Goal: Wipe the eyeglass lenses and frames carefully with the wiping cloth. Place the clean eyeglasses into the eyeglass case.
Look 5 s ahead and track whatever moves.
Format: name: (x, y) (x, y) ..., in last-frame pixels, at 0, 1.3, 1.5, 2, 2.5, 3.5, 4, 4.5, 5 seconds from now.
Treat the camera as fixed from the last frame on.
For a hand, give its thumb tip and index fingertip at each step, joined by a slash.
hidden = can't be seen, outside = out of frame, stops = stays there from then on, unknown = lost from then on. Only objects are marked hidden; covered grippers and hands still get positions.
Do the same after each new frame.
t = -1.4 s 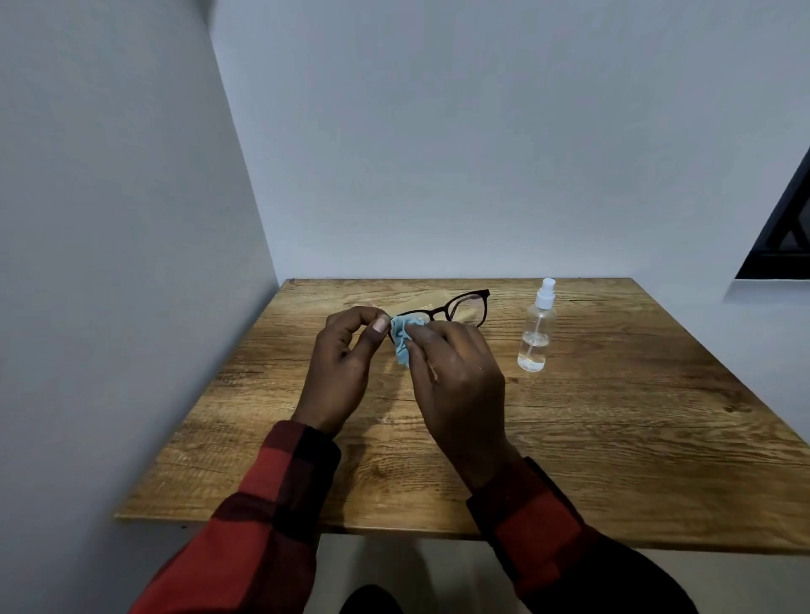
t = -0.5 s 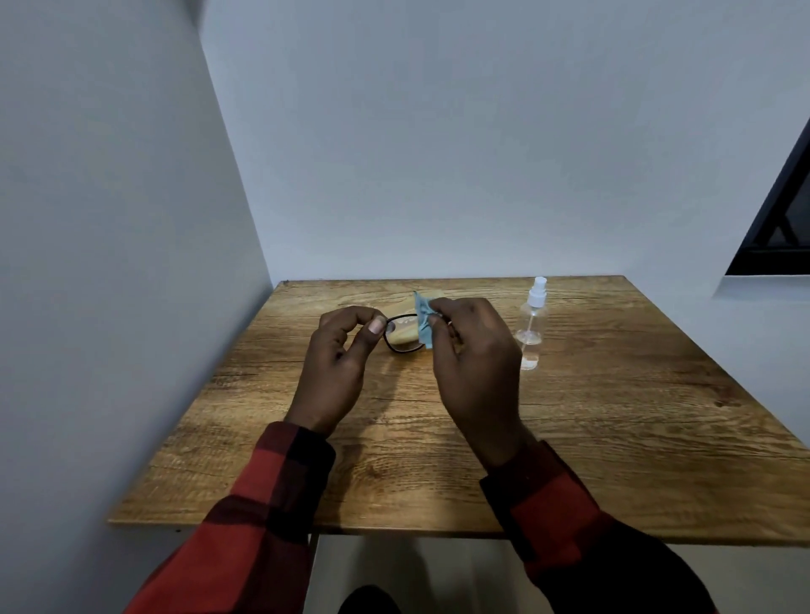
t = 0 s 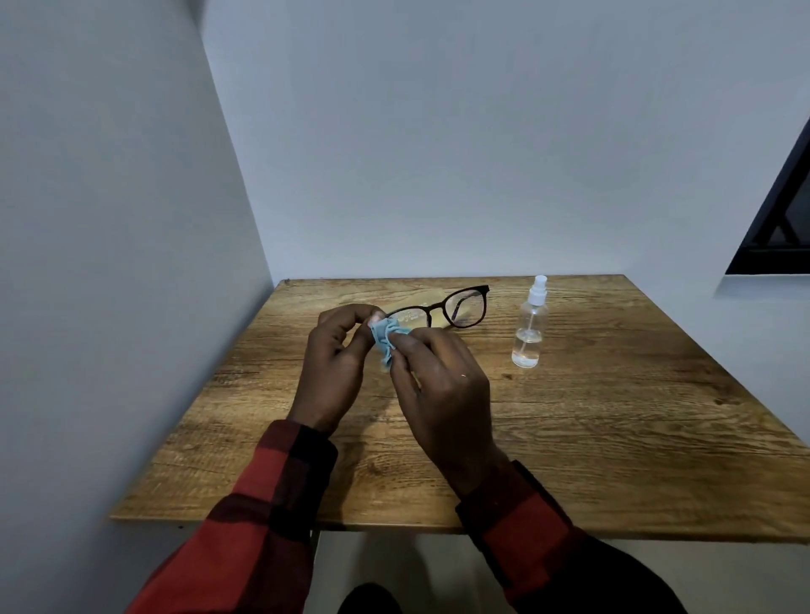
black-framed eyeglasses: (435, 309) (414, 306) (412, 308) (408, 315) (418, 321) (422, 333) (423, 339) (421, 336) (412, 308)
light blue wiping cloth: (387, 338) (457, 370) (459, 379) (466, 382) stops
left hand: (378, 317)/(389, 319) (355, 312)/(371, 306) (352, 312)/(367, 303) (348, 316)/(362, 306) (361, 320)/(372, 318) (369, 328)/(378, 319) (383, 342)/(376, 338) (379, 336)/(375, 334) (354, 310)/(358, 306)
right hand: (401, 349)/(400, 332) (477, 364)/(468, 363) (471, 369)/(467, 364) (476, 313)/(476, 300) (462, 323)/(472, 302) (466, 335)/(474, 317) (466, 338)/(473, 324) (466, 335)/(472, 317) (452, 303)/(453, 301)

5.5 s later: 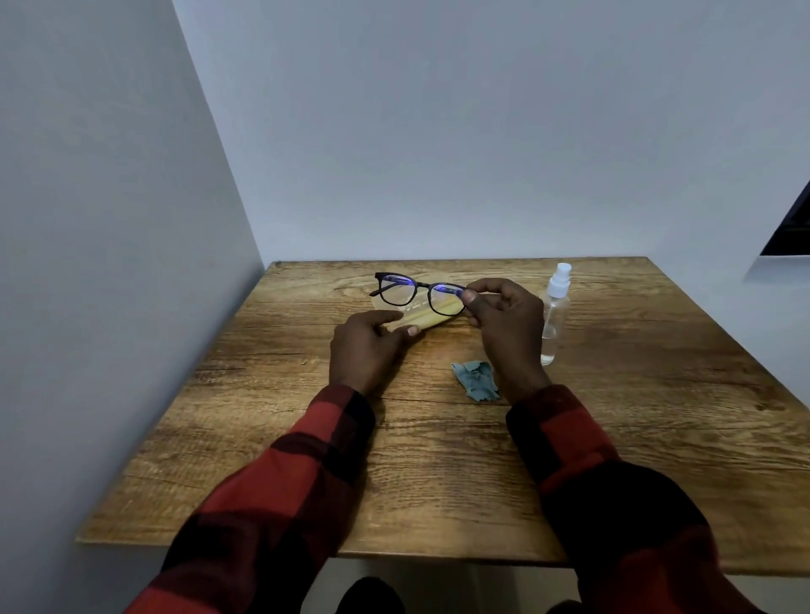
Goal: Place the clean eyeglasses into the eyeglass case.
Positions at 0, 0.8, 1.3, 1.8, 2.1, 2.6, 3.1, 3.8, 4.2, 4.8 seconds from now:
black-framed eyeglasses: (423, 290) (411, 337) (412, 337) (413, 339) (413, 342) (414, 342) (412, 338) (413, 346) (413, 341) (414, 334)
translucent yellow eyeglass case: (419, 311) (411, 337) (410, 340) (410, 341) (408, 342) (410, 343) (409, 342) (410, 347) (411, 342) (413, 340)
left hand: (421, 324)/(405, 315) (370, 373)/(372, 359) (373, 372)/(370, 358) (373, 371)/(370, 360) (376, 370)/(369, 343) (378, 357)/(378, 345) (384, 352)/(381, 336) (374, 359)/(364, 312) (377, 346)/(362, 317) (378, 344)/(364, 326)
right hand: (467, 294)/(468, 292) (450, 325)/(452, 329) (452, 320)/(457, 323) (451, 327)/(455, 332) (450, 332)/(452, 332) (452, 333)/(450, 330) (452, 332)/(454, 326) (444, 354)/(467, 310) (446, 342)/(471, 307) (465, 327)/(475, 317)

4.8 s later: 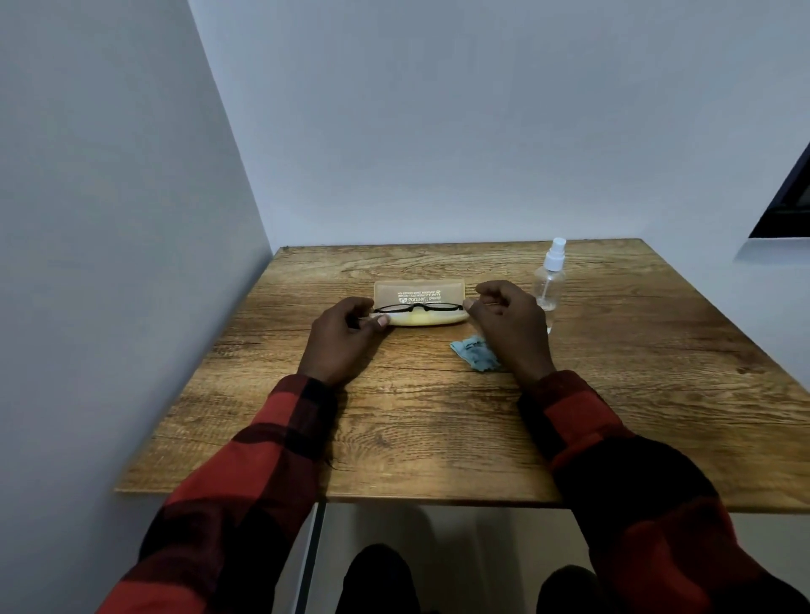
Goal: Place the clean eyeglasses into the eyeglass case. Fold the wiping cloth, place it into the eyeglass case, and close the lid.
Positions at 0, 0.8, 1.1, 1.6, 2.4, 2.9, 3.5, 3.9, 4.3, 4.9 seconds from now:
light blue wiping cloth: (476, 353) (464, 335) (447, 312) (436, 307) (445, 303) (438, 308) (438, 316) (435, 317) (436, 331) (436, 312)
left hand: (385, 317)/(372, 303) (399, 298)/(400, 294) (453, 323)/(443, 294) (412, 303)/(403, 285) (436, 305)/(428, 293) (419, 299)/(405, 287) (422, 286)/(429, 280) (436, 290)/(440, 272) (420, 280)/(415, 277) (423, 304)/(421, 316)
right hand: (467, 301)/(476, 292) (468, 312)/(469, 322) (465, 281)/(465, 292) (467, 288)/(452, 292) (457, 303)/(449, 270) (463, 292)/(468, 277) (450, 316)/(447, 288) (450, 301)/(447, 280) (442, 312)/(442, 281) (454, 303)/(450, 276)

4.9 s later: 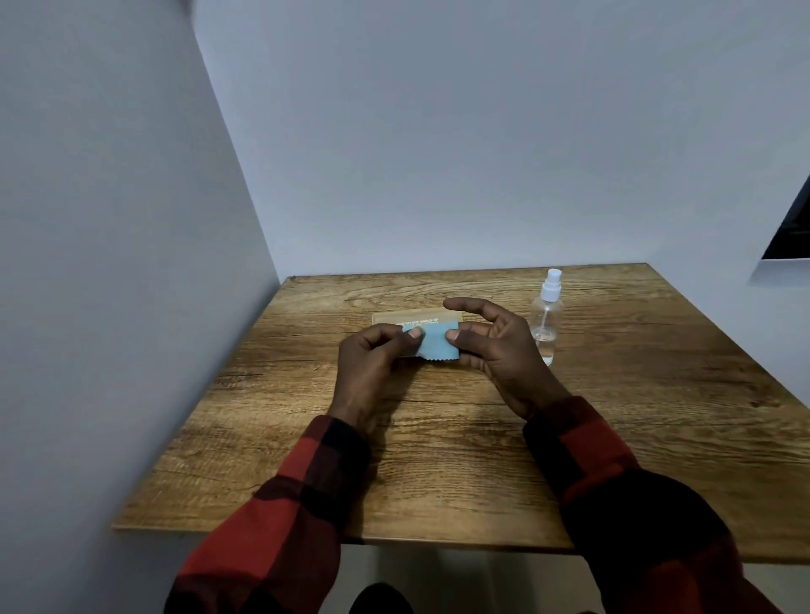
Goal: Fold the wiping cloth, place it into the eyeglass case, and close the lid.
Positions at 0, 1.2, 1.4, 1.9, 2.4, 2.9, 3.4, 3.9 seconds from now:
light blue wiping cloth: (433, 341) (424, 320) (419, 284) (421, 328) (419, 341) stops
left hand: (419, 334)/(418, 345) (405, 315)/(402, 302) (401, 281)/(398, 277) (404, 321)/(402, 328) (402, 335)/(397, 333) (402, 338)/(381, 318) (407, 334)/(371, 309) (408, 337)/(376, 308)
right hand: (449, 333)/(446, 306) (444, 322)/(447, 304) (441, 287)/(442, 277) (431, 320)/(438, 321) (431, 333)/(439, 333) (434, 336)/(442, 335) (435, 335)/(474, 297) (434, 338)/(466, 303)

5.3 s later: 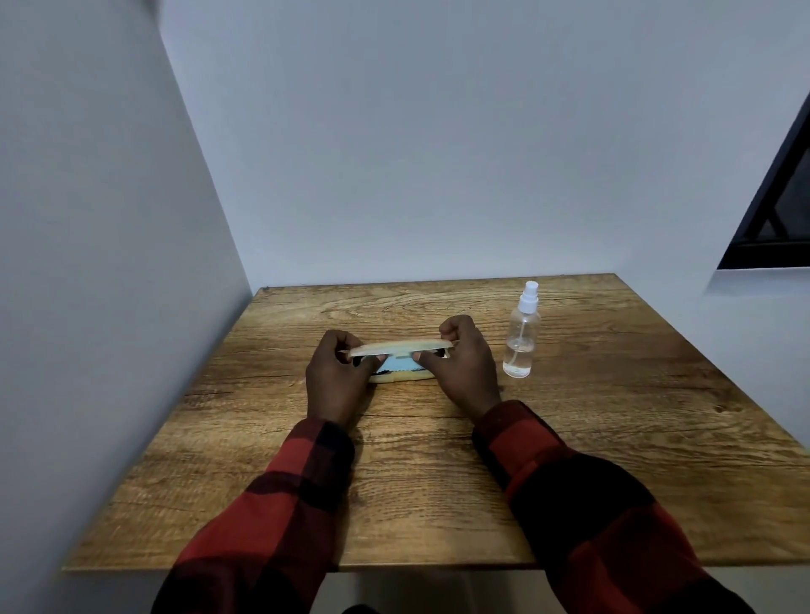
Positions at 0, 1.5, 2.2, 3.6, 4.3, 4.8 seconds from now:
right hand: (415, 354)/(440, 336) (421, 356)/(435, 341) (422, 362)/(426, 338) (431, 379)/(426, 338) (439, 368)/(430, 337) (422, 376)/(429, 339)

